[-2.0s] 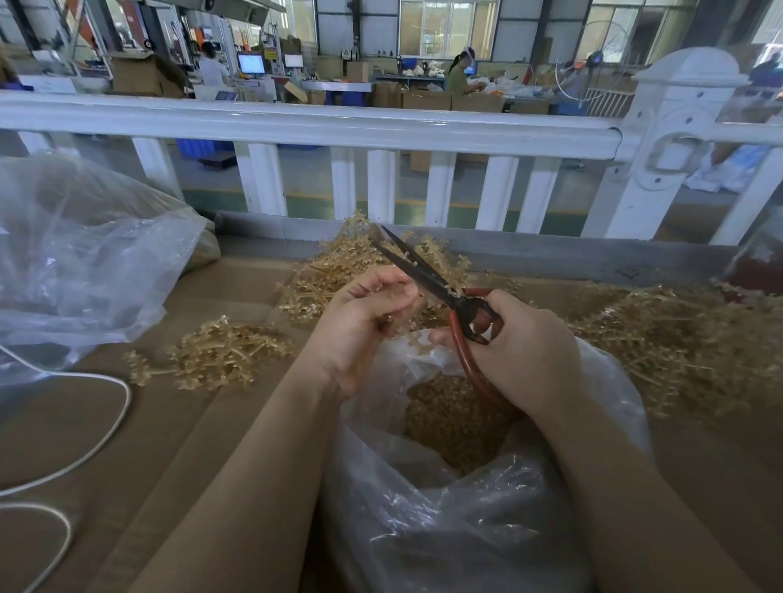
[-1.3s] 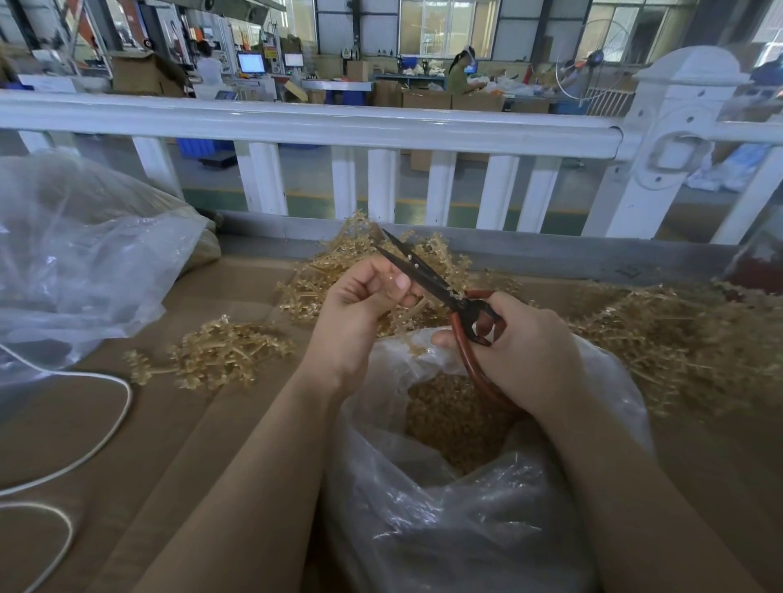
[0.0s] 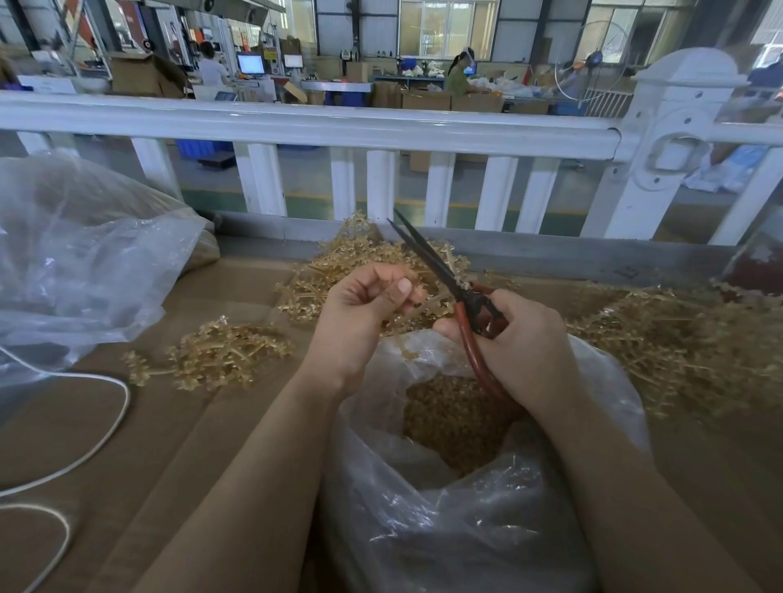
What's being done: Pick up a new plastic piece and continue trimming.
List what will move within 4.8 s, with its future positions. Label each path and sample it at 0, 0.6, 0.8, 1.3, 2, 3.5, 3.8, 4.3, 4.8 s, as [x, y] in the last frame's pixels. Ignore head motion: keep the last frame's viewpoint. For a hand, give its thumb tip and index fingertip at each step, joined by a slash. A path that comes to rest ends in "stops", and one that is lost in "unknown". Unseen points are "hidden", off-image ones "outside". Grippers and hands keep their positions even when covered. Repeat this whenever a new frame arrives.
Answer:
red-handled scissors: [464, 297] [443, 300] [444, 296] [464, 279] [465, 286] [451, 310] stops
golden plastic sprig: [423, 287] [422, 311] [422, 316] [443, 325] [419, 293] [397, 290] [400, 293] stops
left hand: [408, 286]/[412, 284] [418, 292]/[423, 288] [416, 286]/[418, 279] [446, 332]/[441, 325] [415, 293]/[411, 281] [385, 288]/[396, 285] [392, 293]/[407, 293] [398, 291]/[409, 291] [399, 297]/[412, 297]
right hand: [437, 324]/[473, 330] [418, 337]/[429, 330] [416, 350]/[429, 333] [430, 326]/[444, 310] [429, 317]/[449, 305] [423, 344]/[459, 315] [422, 342]/[460, 313] stops

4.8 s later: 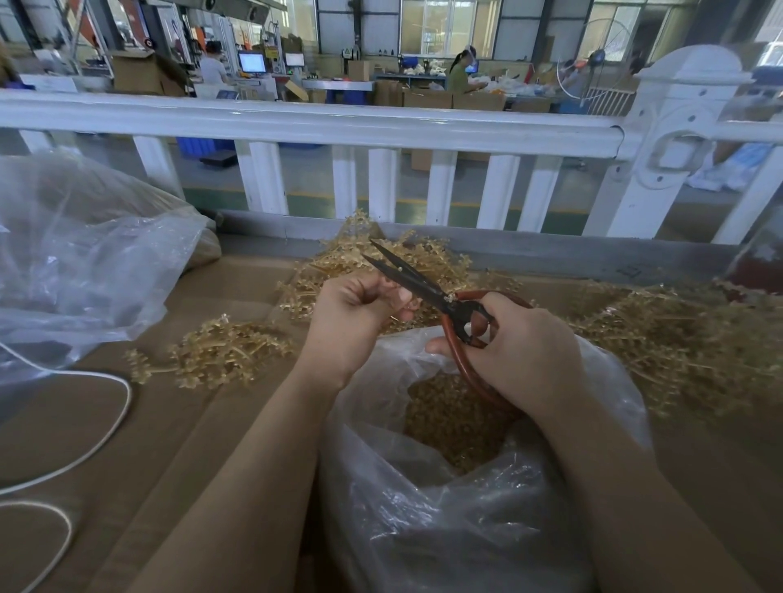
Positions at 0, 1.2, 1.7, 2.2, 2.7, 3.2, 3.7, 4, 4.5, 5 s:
red-handled scissors: [453, 308] [464, 283] [458, 292] [458, 305] stops
golden plastic sprig: [405, 291] [443, 307] [428, 300] [405, 284] [406, 282] [408, 280] [408, 280] [414, 280] stops
left hand: [402, 295]/[415, 295] [442, 319]/[446, 310] [426, 296]/[421, 299] [398, 289]/[406, 291] [401, 290]/[404, 298] [405, 286]/[404, 290] [409, 288]/[409, 289] [413, 293]/[421, 299] [414, 295]/[417, 287] [403, 296]/[422, 294]
right hand: [424, 337]/[457, 310] [440, 315]/[448, 320] [436, 318]/[454, 322] [425, 337]/[461, 305] [433, 330]/[473, 317] [434, 330]/[469, 313] stops

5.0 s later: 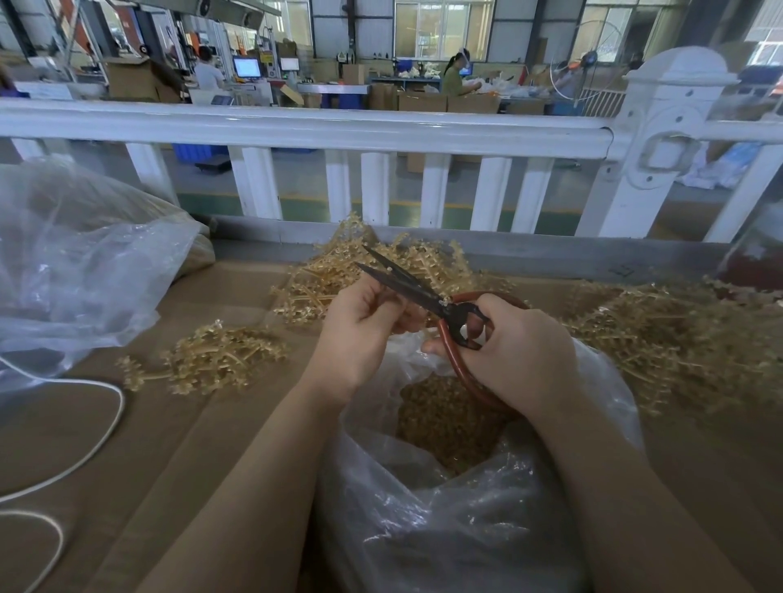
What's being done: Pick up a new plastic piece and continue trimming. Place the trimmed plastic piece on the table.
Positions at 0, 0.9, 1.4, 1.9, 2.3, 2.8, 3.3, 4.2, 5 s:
red-handled scissors: [447, 313] [446, 312] [475, 288] [486, 284] [481, 291] [467, 299] [454, 314] [479, 284] [495, 276]
golden plastic sprig: [410, 286] [408, 286] [399, 278] [395, 274] [289, 270] hidden hidden hidden hidden
golden plastic sprig: hidden hidden hidden hidden hidden hidden hidden [416, 288] [436, 319]
left hand: [393, 300]/[412, 298] [395, 297]/[415, 299] [348, 286]/[362, 281] [346, 280]/[362, 279] [240, 275]/[251, 267] [197, 320]/[173, 321] [382, 318]/[351, 291] [415, 298]/[403, 291] [425, 304]/[419, 306]
right hand: [421, 337]/[453, 314] [422, 338]/[450, 317] [449, 313]/[470, 313] [462, 301]/[483, 318] [453, 311]/[474, 318] [439, 323]/[477, 334] [437, 325]/[463, 317] [449, 305]/[474, 323] [465, 303]/[463, 324]

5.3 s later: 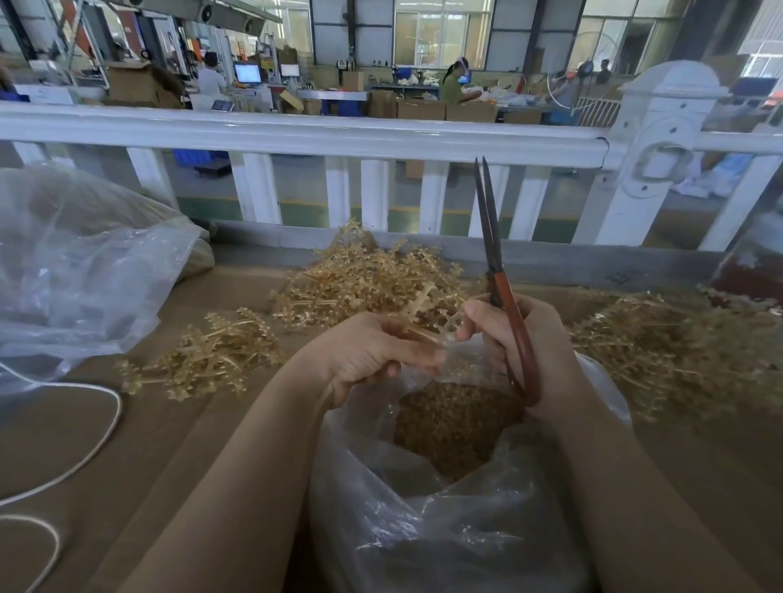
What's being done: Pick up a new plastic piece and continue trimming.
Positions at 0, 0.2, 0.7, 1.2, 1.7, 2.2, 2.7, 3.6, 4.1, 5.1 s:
red-handled scissors: [499, 278] [496, 277] [451, 311] [443, 319] [442, 320] [443, 319] [443, 318] [443, 318] [463, 295] [477, 284]
golden plastic sprig: [434, 324] [405, 293] [369, 268] [368, 267] [367, 268] [368, 266] [378, 268] [380, 273] [414, 306] [444, 321]
left hand: [449, 360]/[441, 358] [428, 317]/[426, 319] [393, 288]/[387, 278] [395, 296]/[379, 284] [399, 296]/[387, 285] [399, 297]/[394, 288] [404, 300]/[401, 290] [404, 299]/[407, 287] [444, 334]/[432, 320] [441, 318]/[439, 319]
right hand: [463, 300]/[463, 323] [470, 292]/[465, 325] [429, 338]/[450, 333] [423, 350]/[438, 327] [421, 350]/[441, 321] [419, 349]/[449, 324] [420, 348]/[449, 327] [424, 349]/[456, 340] [434, 320]/[441, 333] [444, 322]/[447, 330]

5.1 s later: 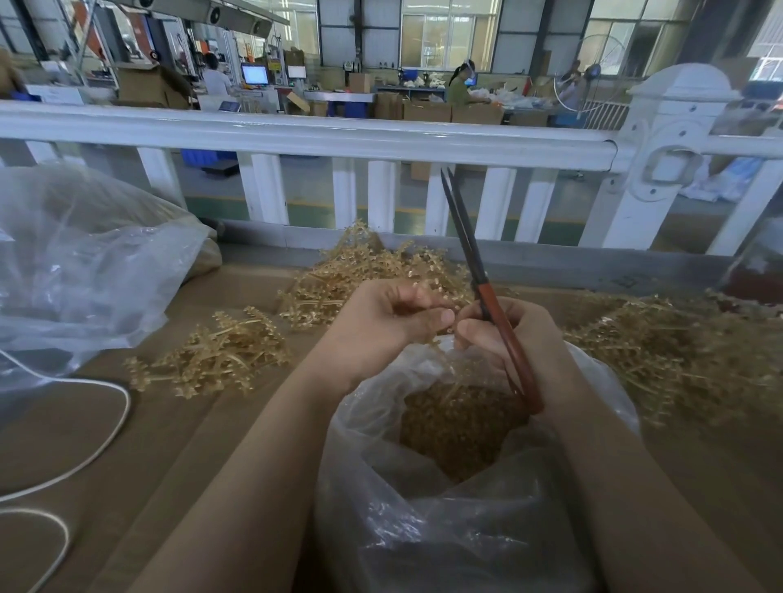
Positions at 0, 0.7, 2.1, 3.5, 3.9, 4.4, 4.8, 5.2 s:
red-handled scissors: [483, 286] [451, 321] stops
golden plastic sprig: [450, 323] [402, 296] [407, 301] stops
left hand: [447, 320]/[445, 321] [394, 297]/[410, 302] [404, 301]/[411, 310] [407, 304]/[425, 306] [411, 302]/[416, 322] [412, 303]/[418, 320] [396, 286]/[409, 292] [396, 288]/[408, 293]
right hand: [450, 324]/[454, 331] [422, 354]/[452, 333] stops

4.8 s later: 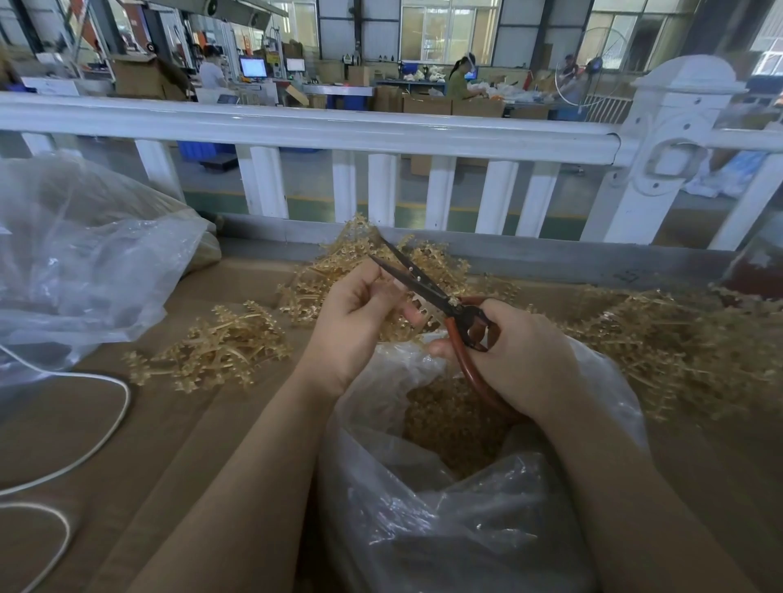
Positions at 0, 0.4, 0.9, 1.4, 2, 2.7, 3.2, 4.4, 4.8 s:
red-handled scissors: [455, 312] [455, 311] [455, 311] [459, 305] [484, 281] [502, 269] [459, 305] stops
golden plastic sprig: [409, 298] [408, 297] [410, 298] [412, 298] [446, 312] [444, 291] [405, 273] [400, 274] [400, 281]
left hand: [397, 281]/[410, 286] [398, 282]/[409, 287] [396, 282]/[413, 284] [395, 278]/[404, 286] [439, 301]/[419, 273] [438, 315]/[436, 317] [408, 287]/[401, 284] [406, 288]/[403, 280] [409, 291]/[406, 286]
right hand: [424, 343]/[456, 327] [427, 345]/[457, 333] [431, 342]/[453, 322] [433, 334]/[467, 339] [448, 311]/[453, 314] [460, 303]/[460, 302] [430, 333]/[456, 323] [432, 334]/[468, 324] [433, 336]/[467, 317]

